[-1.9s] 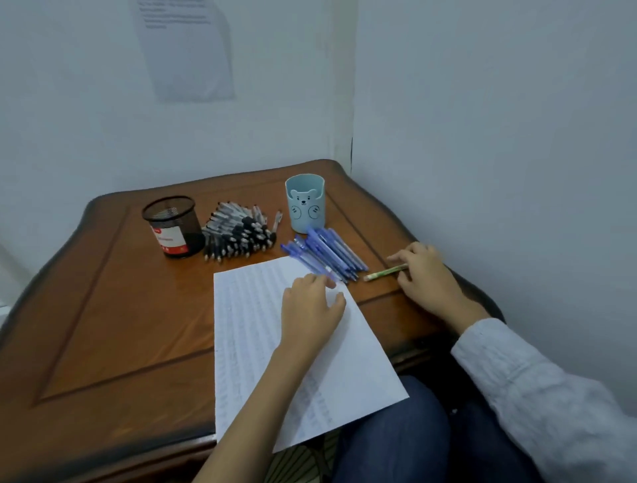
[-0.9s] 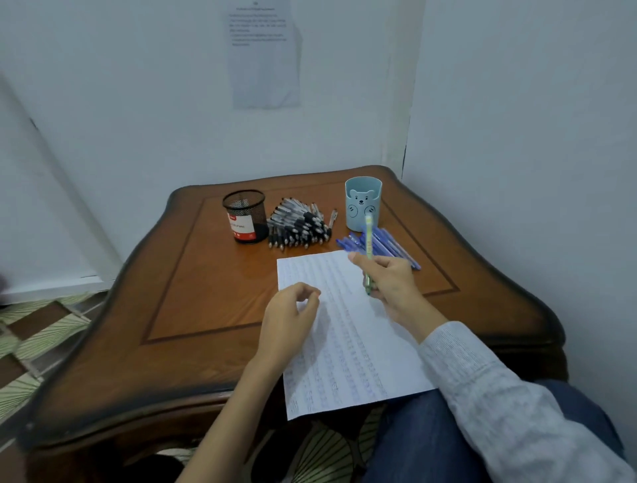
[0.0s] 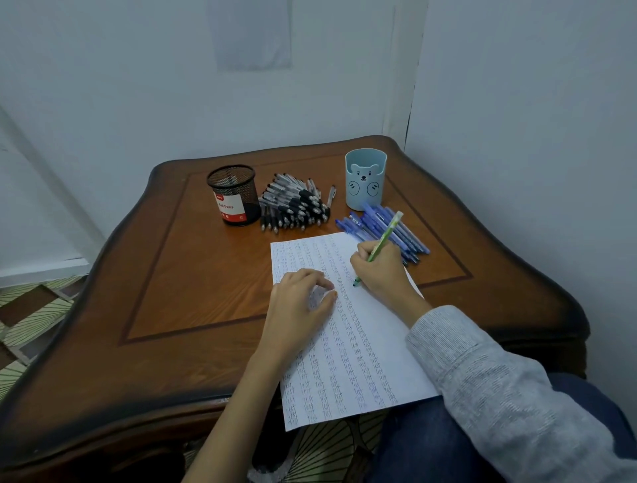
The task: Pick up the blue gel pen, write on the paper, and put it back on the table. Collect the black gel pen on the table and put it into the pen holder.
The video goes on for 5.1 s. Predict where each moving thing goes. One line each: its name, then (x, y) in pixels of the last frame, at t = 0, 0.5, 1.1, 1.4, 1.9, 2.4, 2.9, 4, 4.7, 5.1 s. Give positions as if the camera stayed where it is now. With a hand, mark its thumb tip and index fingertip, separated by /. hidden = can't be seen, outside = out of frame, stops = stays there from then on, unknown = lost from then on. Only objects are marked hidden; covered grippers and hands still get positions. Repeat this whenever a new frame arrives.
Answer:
green pen: (379, 247) (374, 249) (387, 241) (312, 265) outside outside outside hidden hidden hidden
left hand: (335, 288)/(335, 286) (334, 289)/(334, 286) (330, 286)/(333, 282) (273, 275)/(283, 278) outside outside outside (314, 278)/(305, 255) (258, 227)/(251, 213) (245, 194)/(213, 169)
right hand: (360, 259)/(368, 265) (355, 263)/(362, 268) (358, 245)/(364, 261) (311, 234)/(301, 257) (43, 447)/(59, 420) outside outside (326, 276)/(324, 257) (324, 242)/(317, 233) (291, 190)/(295, 177)

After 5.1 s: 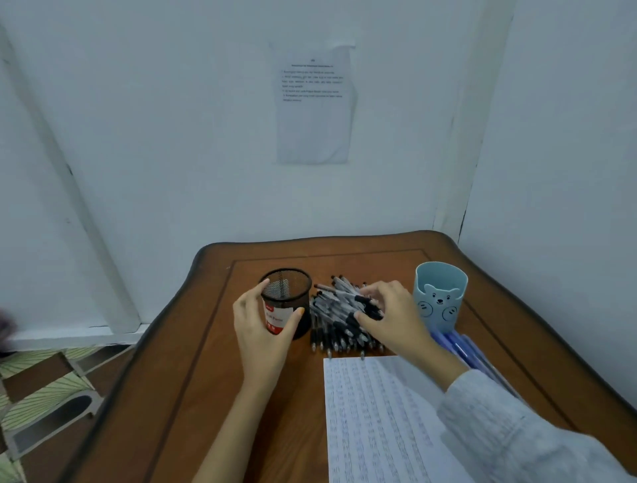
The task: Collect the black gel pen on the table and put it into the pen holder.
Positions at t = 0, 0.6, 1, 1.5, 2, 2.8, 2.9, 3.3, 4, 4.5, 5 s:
black mesh pen holder: (287, 302) (287, 302) (287, 301) (285, 304) (295, 336) (317, 346) (314, 343) (312, 344) (316, 342) (311, 341) (300, 339)
bunch of black gel pens: (348, 304) (343, 300) (345, 299) (357, 294) (374, 301) (338, 281) (338, 288) (333, 305) (331, 306) (326, 309) (314, 304)
left hand: (301, 310)/(269, 279) (308, 314)/(264, 275) (309, 316)/(263, 275) (309, 320)/(261, 278) (325, 357)/(263, 306) (348, 369)/(278, 300) (348, 369)/(280, 300) (345, 368)/(281, 299) (345, 365)/(276, 298) (342, 364)/(269, 297) (336, 358)/(259, 297)
right hand: (354, 309)/(357, 292) (319, 316)/(352, 264) (329, 320)/(358, 267) (347, 312)/(365, 267) (355, 315)/(376, 271) (307, 282)/(323, 267) (305, 292)/(319, 278) (304, 297)/(342, 248) (313, 274)/(336, 233) (346, 234)/(339, 231) (311, 286)/(307, 269)

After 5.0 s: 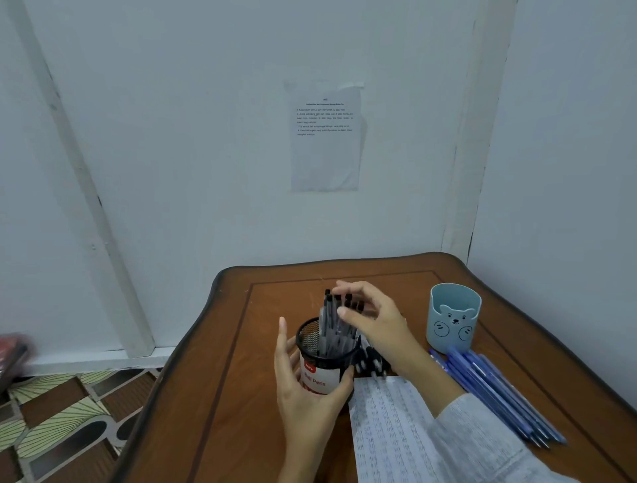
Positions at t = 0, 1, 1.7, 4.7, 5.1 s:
black mesh pen holder: (325, 359) (297, 346) (298, 346) hidden hidden
bunch of black gel pens: (337, 325) (307, 314) (308, 315) hidden hidden
bunch of black gel pens: (371, 359) (353, 337) (363, 323) (327, 305) (329, 310)
left hand: (362, 376)/(290, 318) (328, 357)/(267, 314) (329, 357)/(269, 313) unknown
right hand: (336, 308)/(332, 291) (332, 342)/(368, 321) (349, 330)/(358, 301) (299, 308)/(342, 248) (309, 292)/(355, 244)

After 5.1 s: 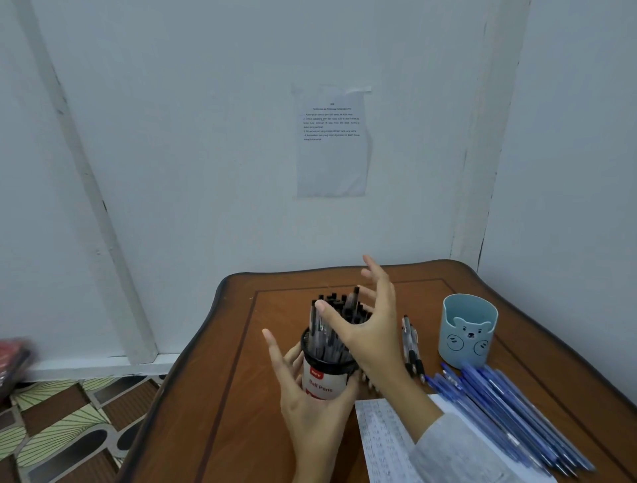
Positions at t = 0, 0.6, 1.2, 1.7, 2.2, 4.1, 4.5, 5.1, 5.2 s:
black mesh pen holder: hidden (332, 371) (330, 368) (295, 365) hidden hidden hidden hidden hidden
bunch of black gel pens: (338, 324) (335, 325) (334, 323) (294, 324) hidden hidden hidden hidden hidden
right hand: (317, 304)/(365, 253) (311, 311)/(328, 270) (321, 311)/(345, 267) (365, 341)/(400, 313) unknown

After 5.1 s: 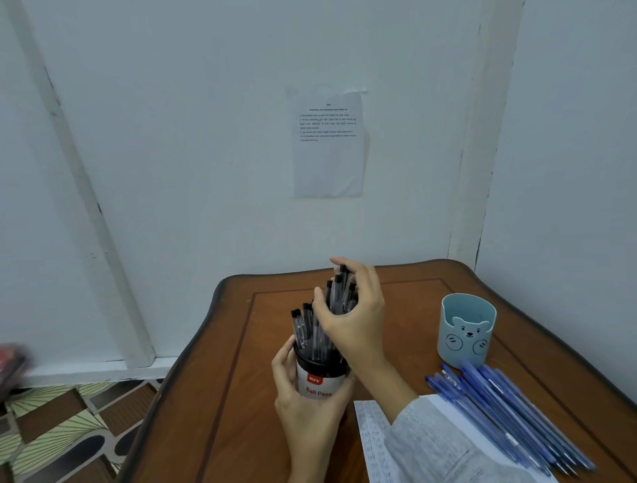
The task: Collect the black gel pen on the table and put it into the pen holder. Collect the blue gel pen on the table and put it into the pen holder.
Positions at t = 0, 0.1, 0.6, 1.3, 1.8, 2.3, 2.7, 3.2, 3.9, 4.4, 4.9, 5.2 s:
black mesh pen holder: hidden hidden (323, 374) (360, 402) (364, 394) (369, 401) (362, 390) (361, 376) (354, 370) (348, 380) stops
bunch of black gel pens: hidden hidden (340, 319) (383, 337) (380, 337) (388, 334) (378, 334) (373, 317) (357, 322) (350, 337) stops

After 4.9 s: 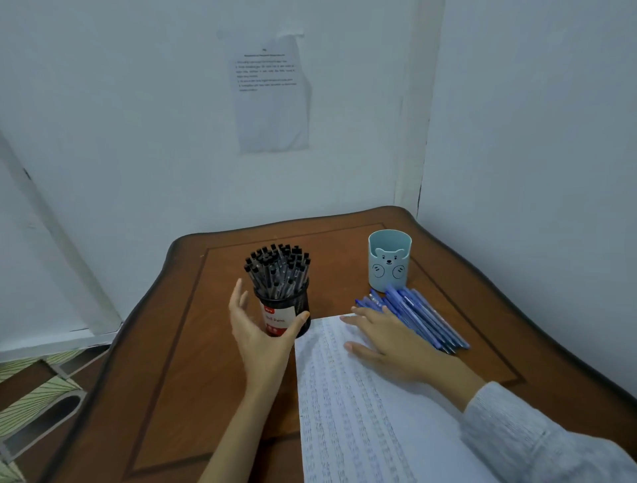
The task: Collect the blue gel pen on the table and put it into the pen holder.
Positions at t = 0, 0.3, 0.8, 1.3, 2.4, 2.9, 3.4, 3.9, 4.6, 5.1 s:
light blue bear pen holder: (389, 260) (389, 260) (389, 260) (389, 258) (365, 287) (381, 316) (364, 324) (362, 324) (362, 320) (354, 319)
bunch of blue gel pens: (423, 318) (423, 318) (434, 300) (450, 295) (485, 276) (455, 216) (419, 261) (410, 263) (396, 280) (386, 300)
left hand: (306, 315)/(246, 279) (344, 317)/(328, 296) (396, 267)/(363, 239) (409, 263)/(375, 231) (390, 303)/(349, 254) (410, 334)/(366, 276) (395, 347)/(360, 289) (393, 343)/(356, 285) (392, 339)/(352, 282) (383, 333)/(342, 278)
right hand: (345, 340)/(340, 312) (422, 309)/(421, 296) (408, 312)/(420, 286) (424, 319)/(434, 282) (430, 284)/(437, 257) (388, 230)/(408, 198) (368, 266)/(418, 220) (360, 270)/(395, 226) (366, 243)/(386, 219) (388, 244)/(376, 219)

